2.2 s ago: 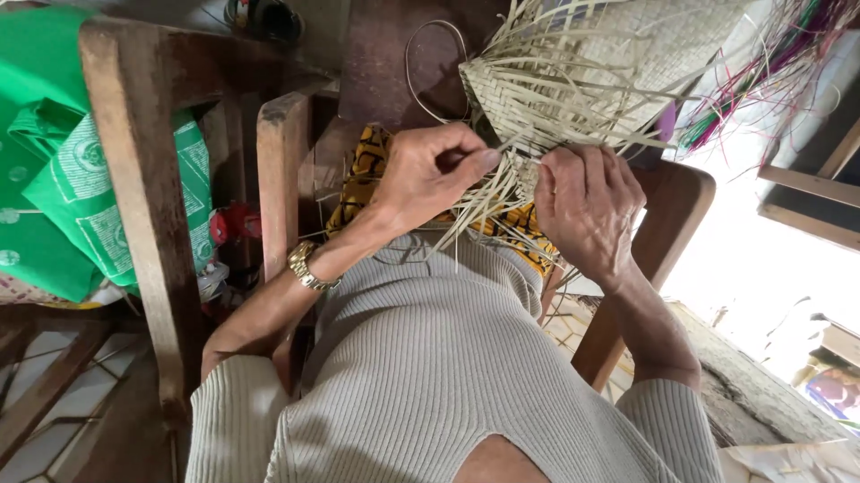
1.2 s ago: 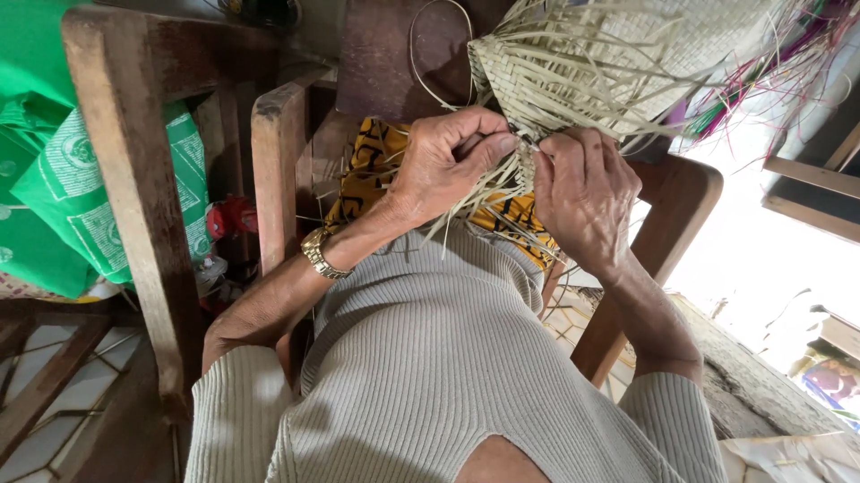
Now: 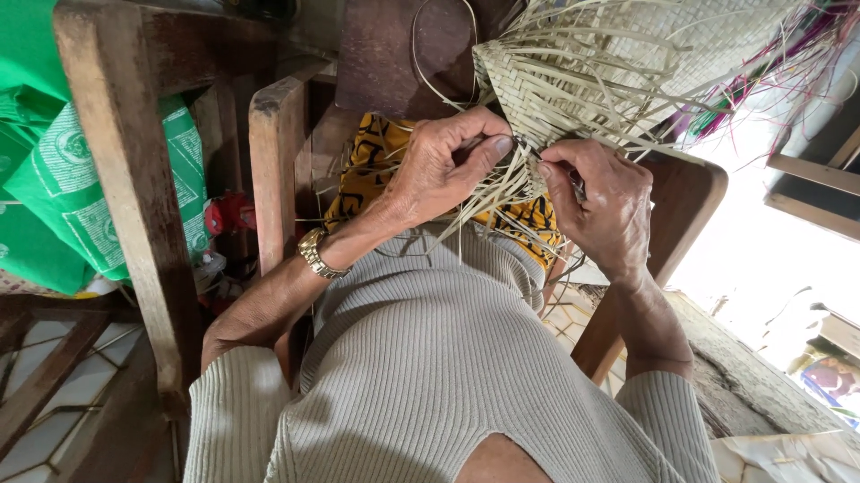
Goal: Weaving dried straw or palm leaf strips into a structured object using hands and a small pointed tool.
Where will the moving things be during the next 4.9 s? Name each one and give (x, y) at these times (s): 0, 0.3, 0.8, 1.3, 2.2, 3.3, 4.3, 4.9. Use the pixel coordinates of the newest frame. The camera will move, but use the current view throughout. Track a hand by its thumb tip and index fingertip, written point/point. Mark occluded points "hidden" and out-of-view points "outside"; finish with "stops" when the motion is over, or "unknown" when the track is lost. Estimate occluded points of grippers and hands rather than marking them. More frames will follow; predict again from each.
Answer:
woven straw piece with loose strips: (575, 72) (573, 72) (577, 85) (577, 92) (588, 95) (577, 92) stops
thin pointed metal tool: (535, 152) (640, 253) (658, 256) (682, 283) (706, 276) (679, 244) (694, 252) (675, 223)
left hand: (502, 135)/(515, 144) (521, 135)/(513, 148) (522, 158)/(517, 172) (528, 159)/(519, 171) (529, 135)/(507, 156) (531, 144)/(497, 161) (529, 152)/(524, 156) (524, 149)/(514, 160)
right hand: (543, 157)/(544, 155) (556, 164)/(538, 150) (577, 181)/(542, 150) (612, 207)/(578, 179) (593, 179)/(576, 179) (578, 162)/(550, 156) (589, 167)/(550, 155) (574, 163)/(546, 151)

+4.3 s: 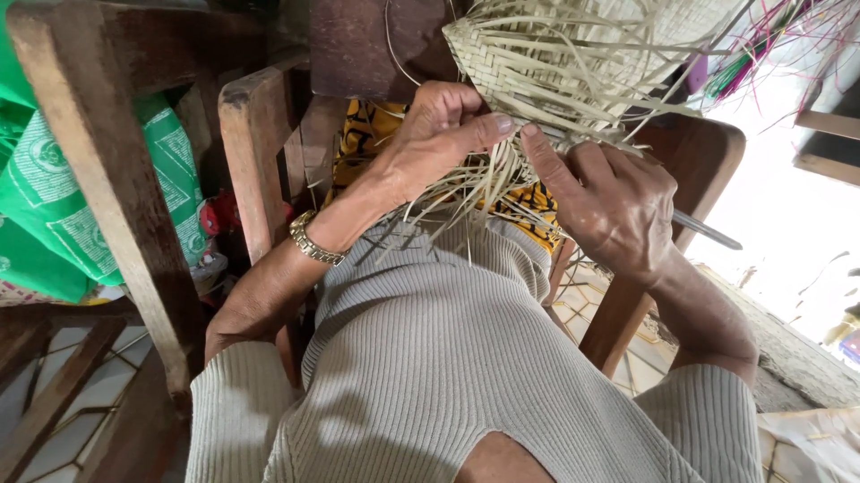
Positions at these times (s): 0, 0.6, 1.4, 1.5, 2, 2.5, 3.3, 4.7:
thin pointed metal tool: (696, 225) (675, 195) (672, 185) (672, 188) (666, 186) (671, 194) stops
left hand: (512, 130)/(507, 134) (506, 126)/(497, 140) (488, 130)/(509, 115) (493, 126)/(510, 118) (467, 210)/(478, 211) (507, 131)/(502, 137) (497, 129)/(489, 144) (512, 130)/(499, 143)
right hand: (580, 141)/(534, 131) (564, 137)/(531, 127) (570, 121)/(542, 122) (570, 124)/(543, 122) (558, 117)/(540, 122) (555, 124)/(546, 124) (546, 125)/(542, 117) (563, 131)/(545, 141)

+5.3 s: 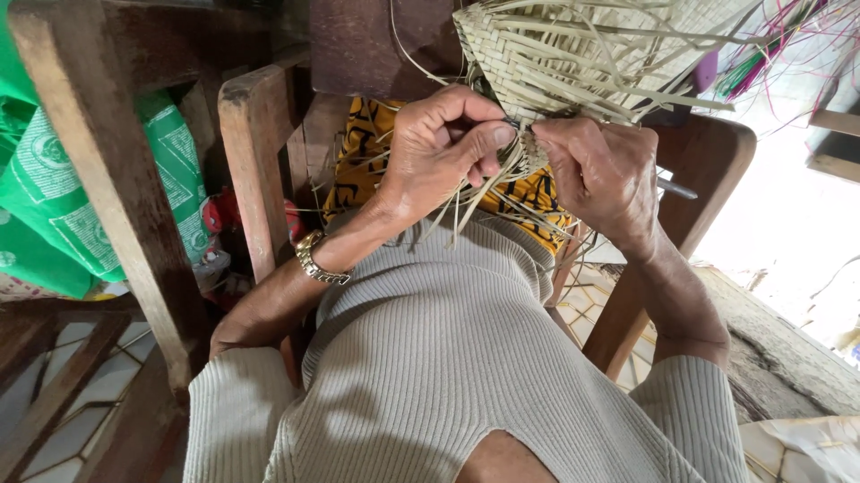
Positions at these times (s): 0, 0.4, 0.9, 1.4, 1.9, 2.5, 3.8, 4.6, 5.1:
woven straw piece with loose strips: (564, 56) (562, 59) (573, 72) (572, 74) (581, 82) (583, 89) (567, 74) (556, 66) (552, 64)
thin pointed metal tool: (673, 188) (669, 200) (684, 216) (692, 229) (689, 239) (694, 248) (730, 247) (707, 214) (690, 186)
left hand: (512, 133)/(503, 130) (525, 127)/(497, 105) (538, 153)/(526, 159) (528, 152)/(507, 165) (541, 161)/(529, 176) (536, 164)/(531, 172) (524, 125)/(499, 147) (522, 121)/(488, 145) (518, 126)/(498, 144)
right hand: (549, 130)/(543, 130) (562, 137)/(538, 142) (580, 150)/(550, 141) (566, 162)/(561, 151) (598, 179)/(582, 184) (618, 195)/(578, 172) (607, 166)/(585, 161) (570, 140)/(539, 130) (540, 139)/(531, 131)

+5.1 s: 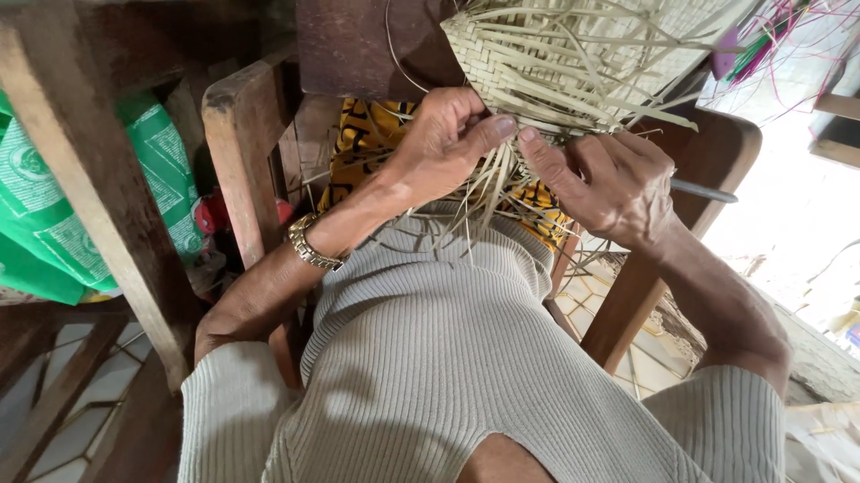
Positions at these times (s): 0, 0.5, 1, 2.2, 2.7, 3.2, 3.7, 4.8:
woven straw piece with loose strips: (554, 60) (558, 59) (563, 49) (572, 47) (572, 47) (569, 52) (574, 61) (572, 63)
thin pointed metal tool: (696, 189) (684, 199) (685, 188) (683, 181) (679, 181) (670, 197) (687, 210) (741, 244)
left hand: (517, 126)/(498, 145) (514, 121)/(491, 143) (504, 130)/(499, 143) (505, 125)/(509, 129) (503, 129)/(507, 129) (526, 114)/(493, 134) (546, 140)/(522, 152) (528, 112)/(494, 135)
right hand: (540, 138)/(531, 132) (530, 132)/(529, 133) (567, 117)/(538, 123) (569, 114)/(550, 112) (566, 122)/(553, 115) (558, 125)/(536, 115) (572, 136)/(556, 129) (626, 162)/(605, 156)

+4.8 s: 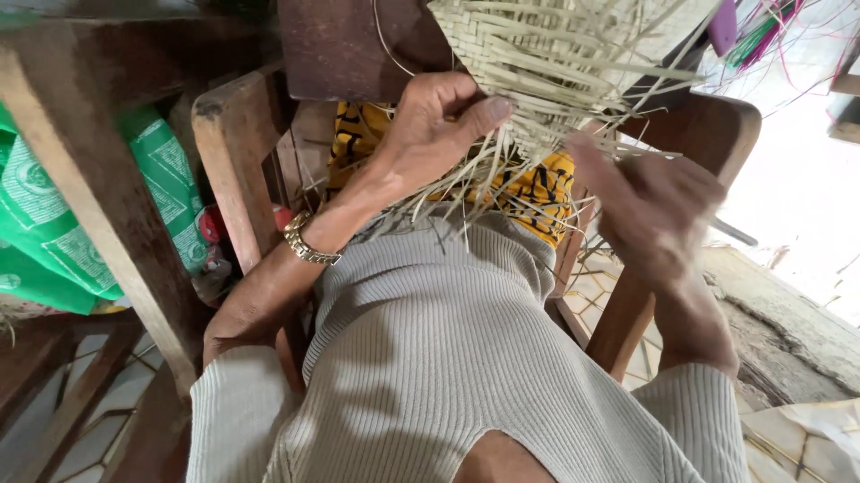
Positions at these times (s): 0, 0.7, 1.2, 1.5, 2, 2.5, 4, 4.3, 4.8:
thin pointed metal tool: (731, 231) (692, 211) (683, 185) (700, 208) (681, 184) (701, 197) (684, 167) (677, 167) (673, 179)
single dried straw strip: hidden hidden hidden hidden hidden hidden (487, 139) (472, 164) (511, 107)
left hand: (507, 108)/(477, 132) (507, 106)/(468, 135) (508, 106)/(462, 132) (509, 110)/(464, 137) (506, 112)/(467, 134) (501, 112)/(477, 136) (469, 108)/(487, 95) (495, 163)/(493, 152) (491, 139)/(497, 128)
right hand: (612, 153)/(588, 147) (538, 136)/(528, 123) (543, 122)/(523, 116) (556, 126)/(524, 118) (538, 127)/(523, 117) (566, 122)/(527, 114) (578, 108)/(539, 106) (564, 106)/(537, 108) (545, 109)/(538, 99)

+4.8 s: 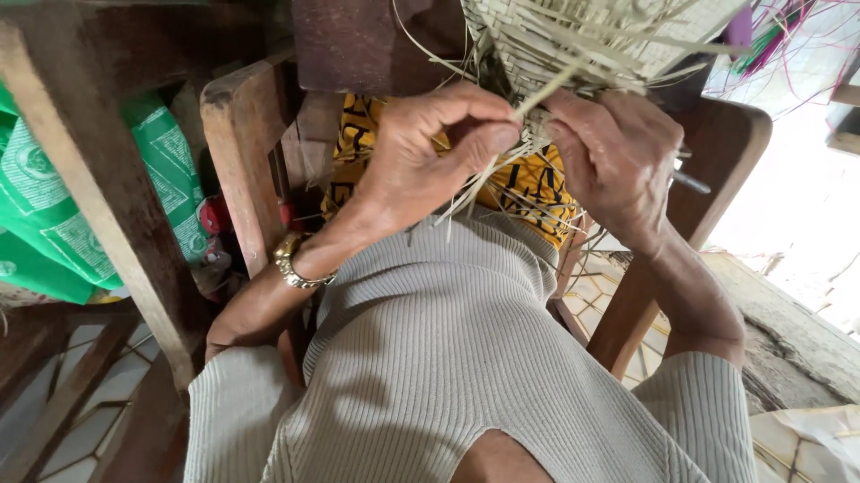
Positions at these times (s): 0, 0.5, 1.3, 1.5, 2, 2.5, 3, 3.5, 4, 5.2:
single dried straw strip: (531, 102) (546, 147) (515, 164) (384, 150) (366, 150) (347, 150) (327, 150) (21, 140) hidden hidden
left hand: (509, 135)/(515, 124) (530, 153)/(538, 145) (489, 162)/(501, 171) (488, 164)/(497, 172) (458, 84)/(473, 95) (442, 131)/(477, 135) (359, 144)/(388, 159) (57, 107)/(88, 120) (87, 181)/(92, 179) (490, 131)/(505, 135)
right hand: (560, 106)/(554, 96) (558, 143)/(553, 144) (547, 152)/(542, 170) (556, 158)/(549, 177) (548, 161)/(542, 180) (553, 180)/(533, 201) (558, 168)/(551, 179) (564, 167)/(559, 176) (541, 172)/(530, 166) (592, 119)/(596, 117)

